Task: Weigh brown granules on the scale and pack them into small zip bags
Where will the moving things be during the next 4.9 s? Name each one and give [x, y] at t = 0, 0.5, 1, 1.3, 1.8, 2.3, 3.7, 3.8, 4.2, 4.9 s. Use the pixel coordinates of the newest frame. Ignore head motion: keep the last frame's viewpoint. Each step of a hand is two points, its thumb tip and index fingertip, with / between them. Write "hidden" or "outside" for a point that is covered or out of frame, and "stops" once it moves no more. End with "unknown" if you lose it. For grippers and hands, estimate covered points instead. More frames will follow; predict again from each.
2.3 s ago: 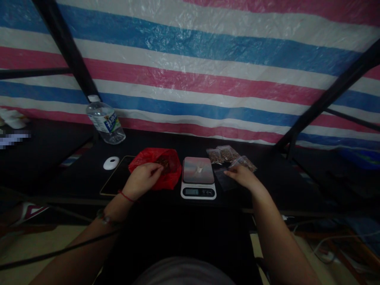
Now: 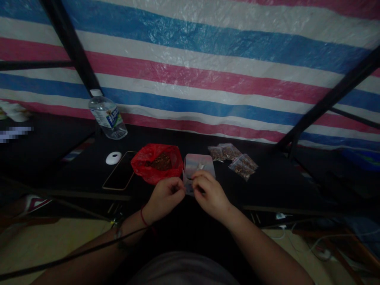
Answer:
empty clear zip bag: [189, 184] [186, 185] [188, 177] [189, 180] [186, 186] [161, 168] [155, 159] [154, 158] [157, 158] [148, 146]
small clear plastic cup: [201, 165] [201, 165] [201, 165] [201, 165] [201, 165] [203, 168] [162, 158] [161, 157] [161, 155] [159, 155]
left hand: [184, 190]/[183, 196] [181, 183]/[178, 179] [179, 176]/[176, 168] [180, 184]/[179, 169] [182, 194]/[182, 170] [165, 174]/[166, 166] [157, 159]/[156, 159] [157, 160]/[155, 159] [161, 163]/[157, 158] [157, 149]/[152, 147]
right hand: [198, 188]/[192, 191] [193, 189]/[184, 189] [199, 182]/[191, 179] [195, 191]/[191, 180] [190, 193]/[185, 181] [202, 173]/[202, 164] [166, 155]/[165, 155] [166, 154]/[164, 154] [163, 156]/[162, 154] [157, 160]/[156, 153]

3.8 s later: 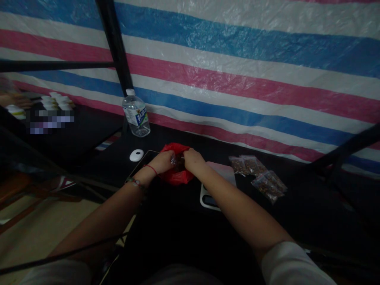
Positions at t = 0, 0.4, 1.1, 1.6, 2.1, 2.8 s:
empty clear zip bag: [173, 160] [175, 159] [170, 148] [167, 148] [167, 160] [161, 146]
small clear plastic cup: [181, 161] [181, 158] [179, 158] [182, 157] [188, 162] [193, 152]
red plastic bag of brown granules: [176, 164] [176, 164] [180, 162] [179, 162] [180, 164] [179, 154]
left hand: [176, 163]/[175, 161] [180, 166]/[176, 160] [179, 153]/[174, 149] [174, 154]/[172, 151] [169, 163]/[169, 164] [163, 150]/[166, 150]
right hand: [186, 159]/[184, 158] [182, 159]/[181, 157] [177, 163]/[176, 156] [182, 163]/[182, 155] [190, 168]/[187, 163] [190, 160]/[190, 151]

